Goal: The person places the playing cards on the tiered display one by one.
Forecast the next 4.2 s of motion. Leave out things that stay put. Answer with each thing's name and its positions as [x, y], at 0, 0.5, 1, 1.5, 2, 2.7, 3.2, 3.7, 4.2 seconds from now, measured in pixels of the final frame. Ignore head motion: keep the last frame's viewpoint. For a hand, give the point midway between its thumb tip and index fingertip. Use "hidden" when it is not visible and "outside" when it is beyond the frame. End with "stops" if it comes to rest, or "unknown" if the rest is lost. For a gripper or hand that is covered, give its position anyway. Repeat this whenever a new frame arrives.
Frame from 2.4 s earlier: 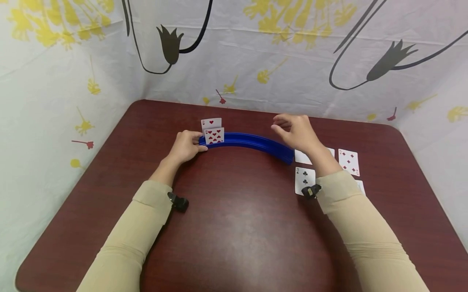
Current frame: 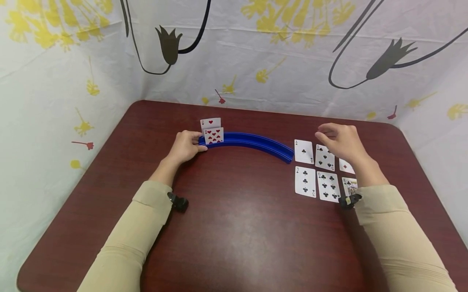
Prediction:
five of diamonds playing card: [346, 166] [346, 166] [346, 166] [346, 166] [346, 166] [353, 158] [354, 157] [356, 157] [358, 156]
right hand: [322, 131] [330, 136] [336, 141] [340, 147] [348, 154] [355, 158] [358, 158] [363, 154] [369, 147]

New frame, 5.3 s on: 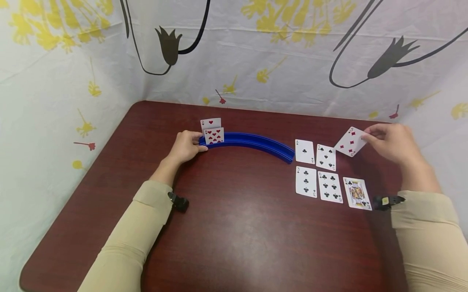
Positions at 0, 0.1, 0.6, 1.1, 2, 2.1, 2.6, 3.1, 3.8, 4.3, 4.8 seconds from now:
five of diamonds playing card: [352, 142] [349, 141] [341, 138] [328, 134] [309, 129] [307, 128] [299, 127] [293, 126] [281, 126] [273, 126] [264, 126]
right hand: [369, 136] [367, 135] [358, 131] [344, 127] [324, 123] [322, 122] [313, 120] [306, 119] [294, 118] [285, 118] [275, 118]

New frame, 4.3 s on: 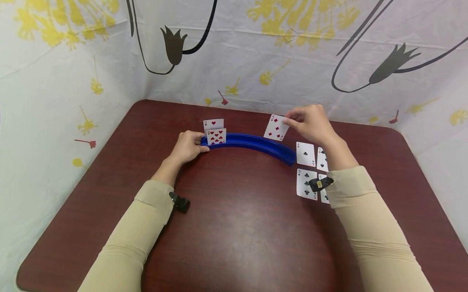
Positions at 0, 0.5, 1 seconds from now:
five of diamonds playing card: [276, 127] [268, 128] [260, 127]
right hand: [288, 120] [278, 120] [270, 119]

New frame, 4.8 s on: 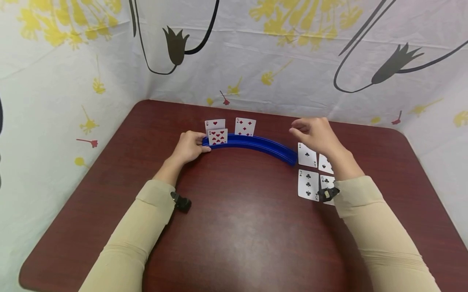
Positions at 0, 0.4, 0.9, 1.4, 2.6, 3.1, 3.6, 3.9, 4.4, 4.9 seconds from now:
king of clubs playing card: [364, 195] [364, 195] [364, 195] [364, 195] [364, 195] [364, 195] [364, 195] [364, 195] [368, 198] [366, 184]
right hand: [295, 129] [303, 132] [315, 136] [324, 142] [346, 161] [353, 170] [356, 181] [357, 189] [360, 191] [361, 180]

